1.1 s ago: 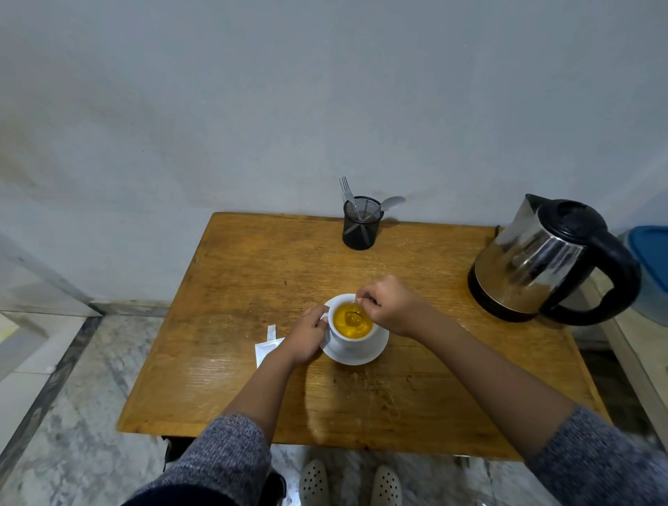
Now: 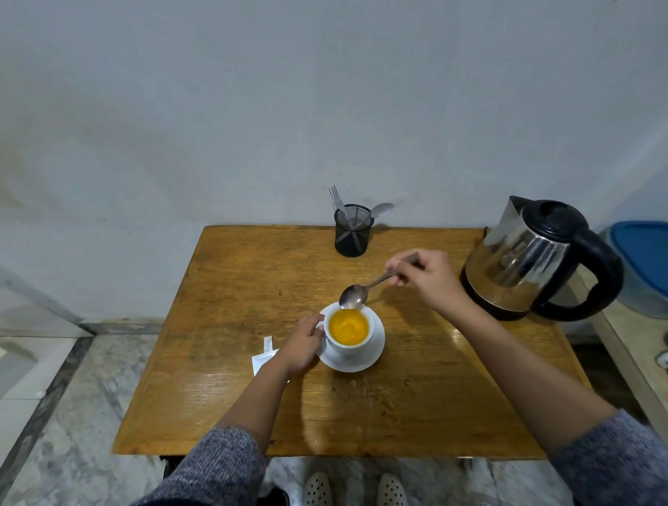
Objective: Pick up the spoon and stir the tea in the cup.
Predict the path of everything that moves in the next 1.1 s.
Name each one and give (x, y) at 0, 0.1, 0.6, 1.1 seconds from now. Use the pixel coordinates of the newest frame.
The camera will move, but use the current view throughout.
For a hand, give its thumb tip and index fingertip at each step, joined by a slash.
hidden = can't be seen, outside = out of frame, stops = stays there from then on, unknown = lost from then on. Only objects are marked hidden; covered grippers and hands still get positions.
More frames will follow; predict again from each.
metal teaspoon: (376, 282) (387, 276) (403, 315) (394, 331)
left hand: (323, 324)/(334, 320) (323, 324)/(335, 321) (324, 323)/(333, 318) (323, 325)/(324, 309)
right hand: (394, 263)/(386, 266) (419, 259)/(410, 261) (417, 331)/(417, 323) (401, 357)/(398, 354)

